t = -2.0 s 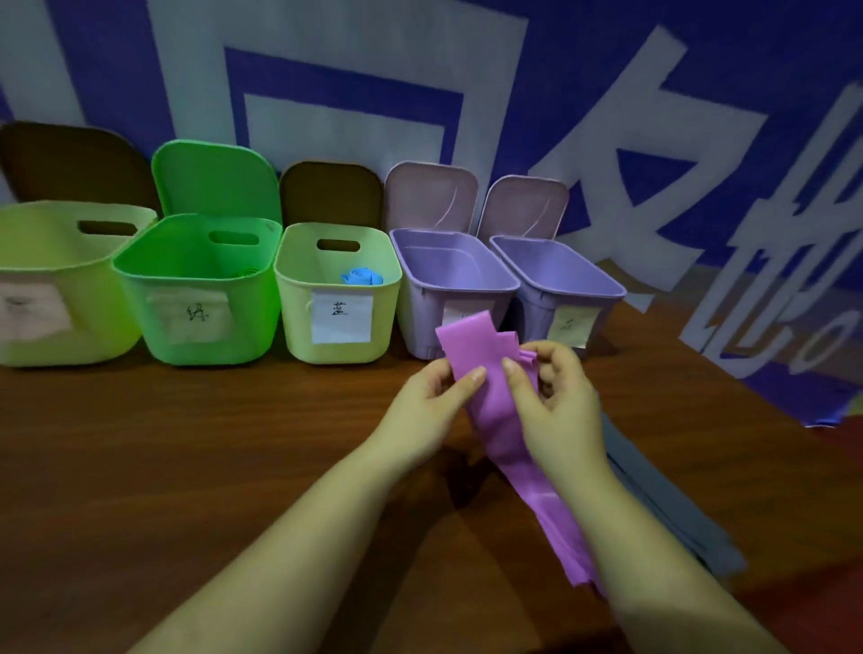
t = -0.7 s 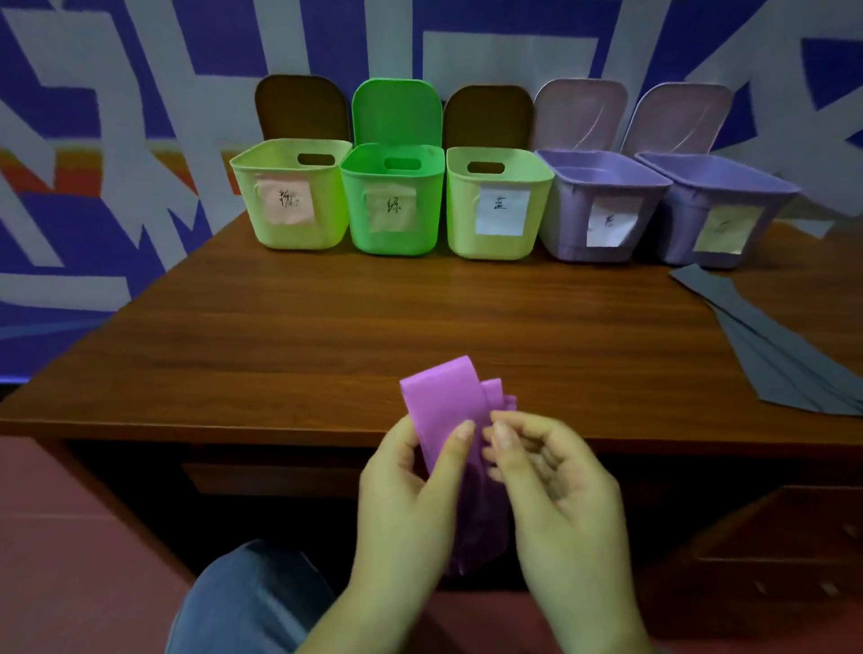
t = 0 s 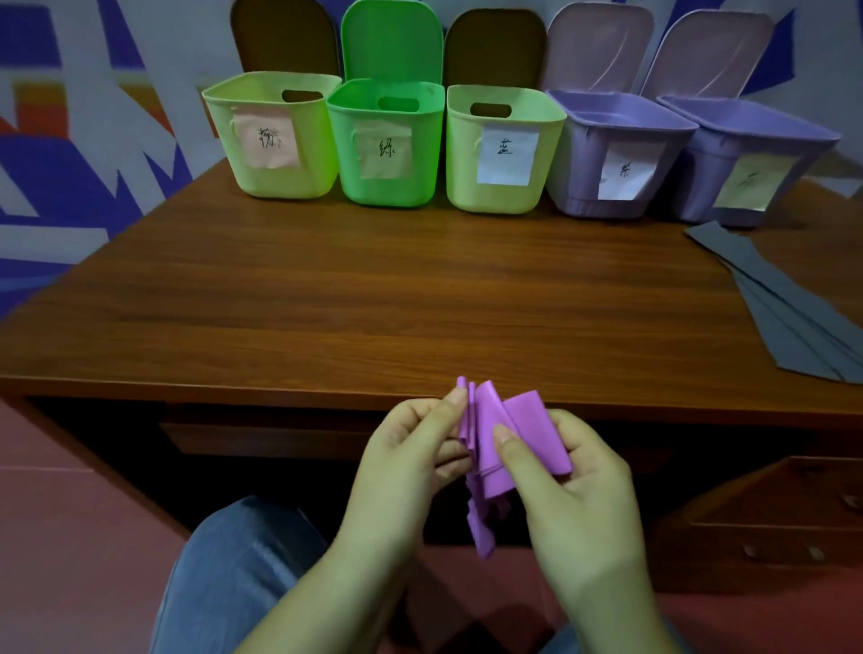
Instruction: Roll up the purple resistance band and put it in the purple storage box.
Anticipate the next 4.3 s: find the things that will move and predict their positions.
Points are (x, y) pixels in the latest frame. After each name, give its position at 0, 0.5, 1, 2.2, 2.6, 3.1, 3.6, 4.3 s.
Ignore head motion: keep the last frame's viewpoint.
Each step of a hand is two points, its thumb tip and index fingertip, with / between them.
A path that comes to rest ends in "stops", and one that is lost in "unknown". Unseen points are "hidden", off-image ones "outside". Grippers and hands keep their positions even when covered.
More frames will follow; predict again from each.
purple resistance band bundle: (499, 452) (495, 457) (496, 466) (486, 468) (490, 484) (476, 490) (472, 484) (468, 483)
left hand: (468, 395)/(464, 415) (474, 433)/(489, 440) (467, 439)/(484, 447) (482, 426)/(491, 435) (495, 439)/(504, 451) (487, 439)/(495, 451) (483, 436)/(496, 442) (486, 431)/(495, 439)
right hand: (489, 424)/(489, 424) (499, 438)/(497, 436) (540, 423)/(532, 416) (502, 435)/(483, 444) (511, 433)/(500, 409) (503, 443)/(476, 412) (477, 467)/(460, 421) (474, 477)/(460, 430)

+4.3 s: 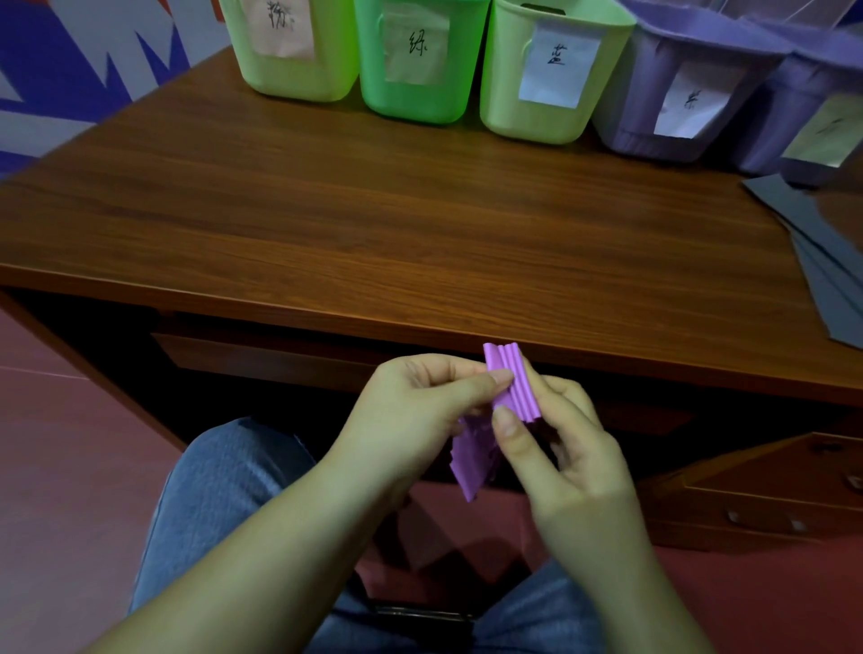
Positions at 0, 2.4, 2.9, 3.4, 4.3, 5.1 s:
purple resistance band bundle: (485, 425) (493, 416) (512, 404) (564, 383) (577, 274) (578, 276)
left hand: (508, 373)/(518, 382) (511, 380)/(513, 384) (513, 359)/(494, 336) (578, 307)/(565, 272) (712, 187)/(741, 211) (620, 254)/(686, 278)

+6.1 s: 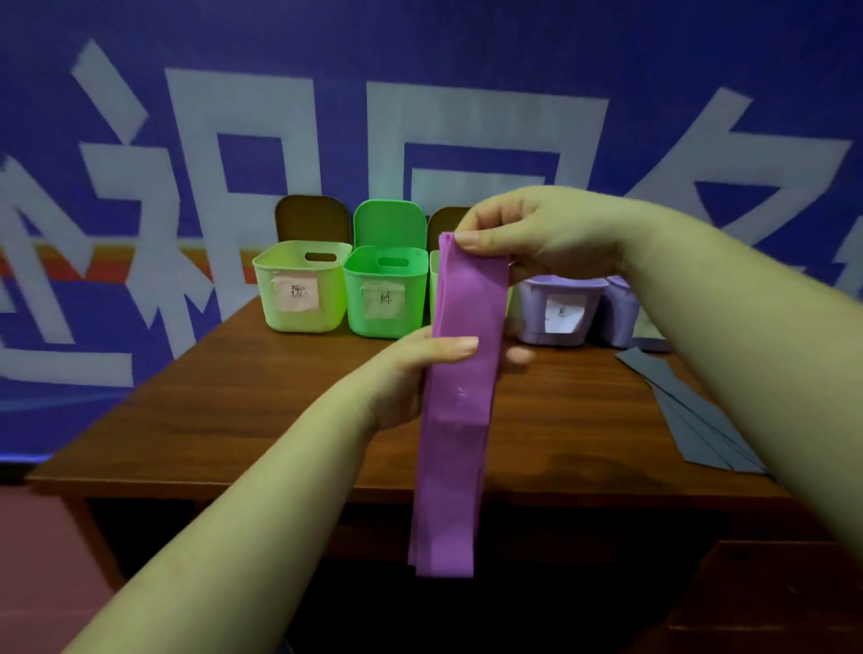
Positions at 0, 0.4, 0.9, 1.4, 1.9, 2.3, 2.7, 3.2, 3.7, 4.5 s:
purple resistance band bundle: (458, 411) (472, 393) (471, 359) (485, 378) (480, 408) (479, 412) (470, 441) (469, 462) (468, 454) (469, 451)
left hand: (489, 356)/(521, 339) (503, 367)/(529, 354) (478, 380)/(515, 367) (482, 445)/(496, 433) (479, 481)/(463, 444) (480, 477)/(467, 420) (477, 419)/(469, 424) (460, 365)/(459, 362) (457, 361)/(461, 358) (469, 366)/(471, 364)
right hand: (455, 240)/(450, 259) (455, 224)/(456, 239) (463, 209)/(465, 223) (491, 228)/(497, 235) (481, 286)/(488, 294) (488, 300)/(493, 307) (475, 339)/(479, 344) (466, 367)/(466, 366) (460, 366)/(460, 358) (468, 369)/(475, 365)

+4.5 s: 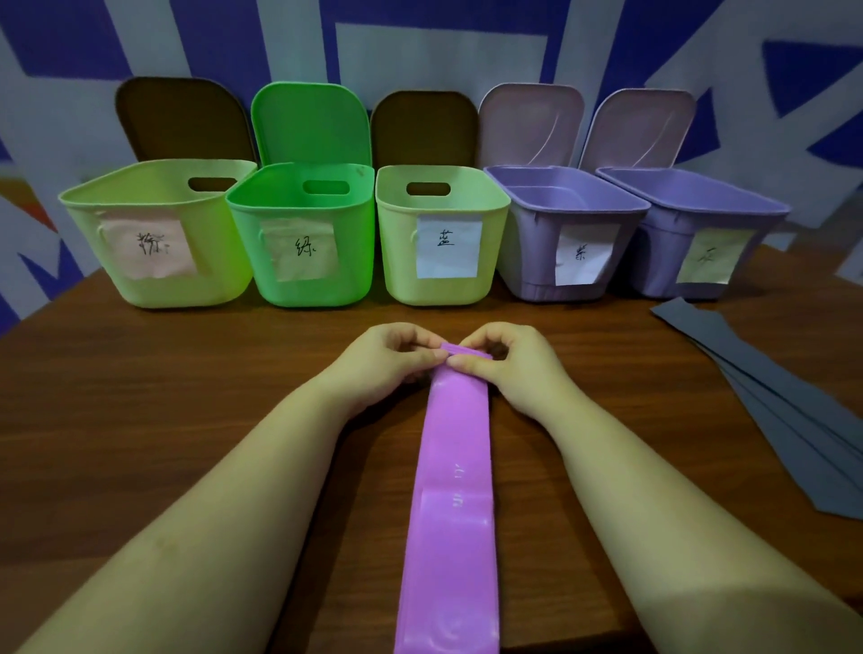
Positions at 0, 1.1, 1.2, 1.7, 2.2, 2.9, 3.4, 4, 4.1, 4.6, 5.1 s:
left hand: (445, 355)/(449, 350) (439, 321)/(431, 347) (439, 321)/(429, 348) (440, 348)/(438, 347) (438, 358)/(432, 351) (439, 368)/(448, 358) (434, 368)/(431, 344) (438, 375)/(444, 350) (442, 373)/(448, 359) (448, 362)/(448, 380) (449, 363)/(452, 359)
right hand: (445, 359)/(456, 353) (455, 355)/(455, 344) (455, 353)/(454, 342) (450, 364)/(449, 348) (451, 351)/(451, 354) (454, 377)/(460, 351) (451, 369)/(443, 355) (453, 383)/(454, 359) (451, 385)/(453, 359) (450, 390)/(449, 364) (446, 350)/(454, 364)

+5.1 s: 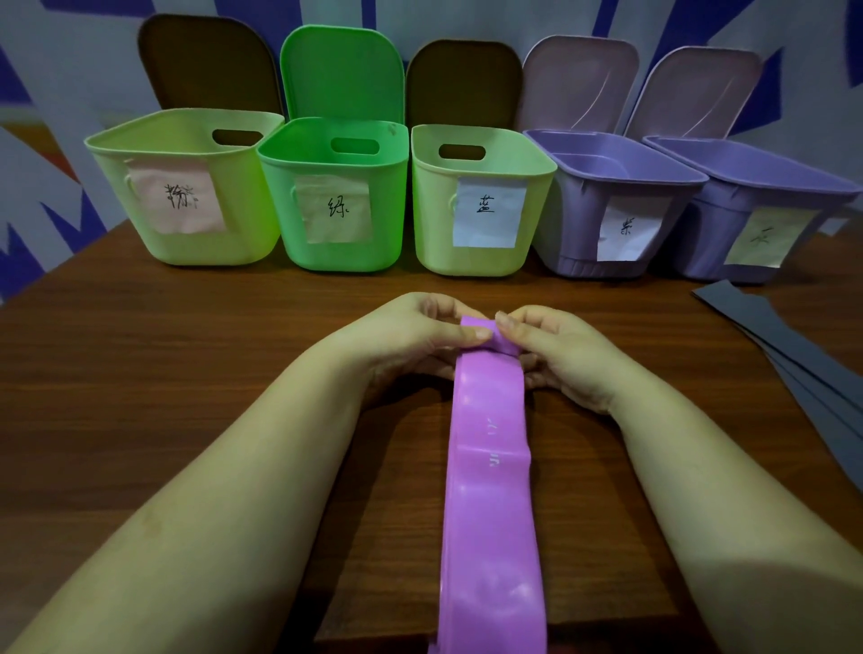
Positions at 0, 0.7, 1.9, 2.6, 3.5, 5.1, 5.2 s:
purple resistance band bundle: (489, 461) (479, 464) (486, 475) (491, 460) (493, 425) (719, 537) (688, 521)
left hand: (490, 336)/(494, 331) (488, 313)/(485, 341) (494, 350)/(483, 343) (500, 345)/(484, 362) (497, 354)/(478, 323) unknown
right hand: (490, 322)/(495, 337) (478, 352)/(491, 337) (482, 357)/(481, 329) (485, 375)/(485, 341) (499, 330)/(480, 327) unknown

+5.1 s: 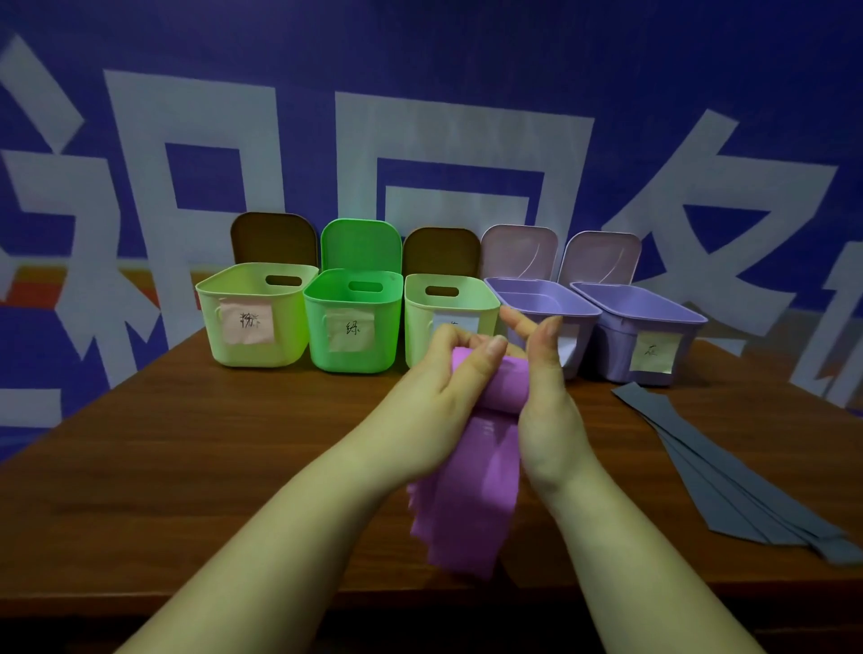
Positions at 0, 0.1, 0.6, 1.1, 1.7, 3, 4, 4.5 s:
purple resistance band bundle: (483, 432) (476, 430) (483, 423) (479, 413) (481, 403) (474, 404) (484, 381) (476, 374)
left hand: (499, 336)/(496, 354) (494, 335)/(489, 349) (470, 325)/(460, 364) (480, 359)/(482, 349) (478, 334)/(490, 359) (477, 355)/(479, 360) (492, 346)/(488, 330) (453, 332)/(481, 368)
right hand: (549, 329)/(486, 299) (535, 321)/(476, 294) (499, 329)/(475, 346) (500, 344)/(473, 336) (504, 362)/(481, 344) (489, 359)/(477, 349) (511, 347)/(488, 337) (471, 362)/(479, 326)

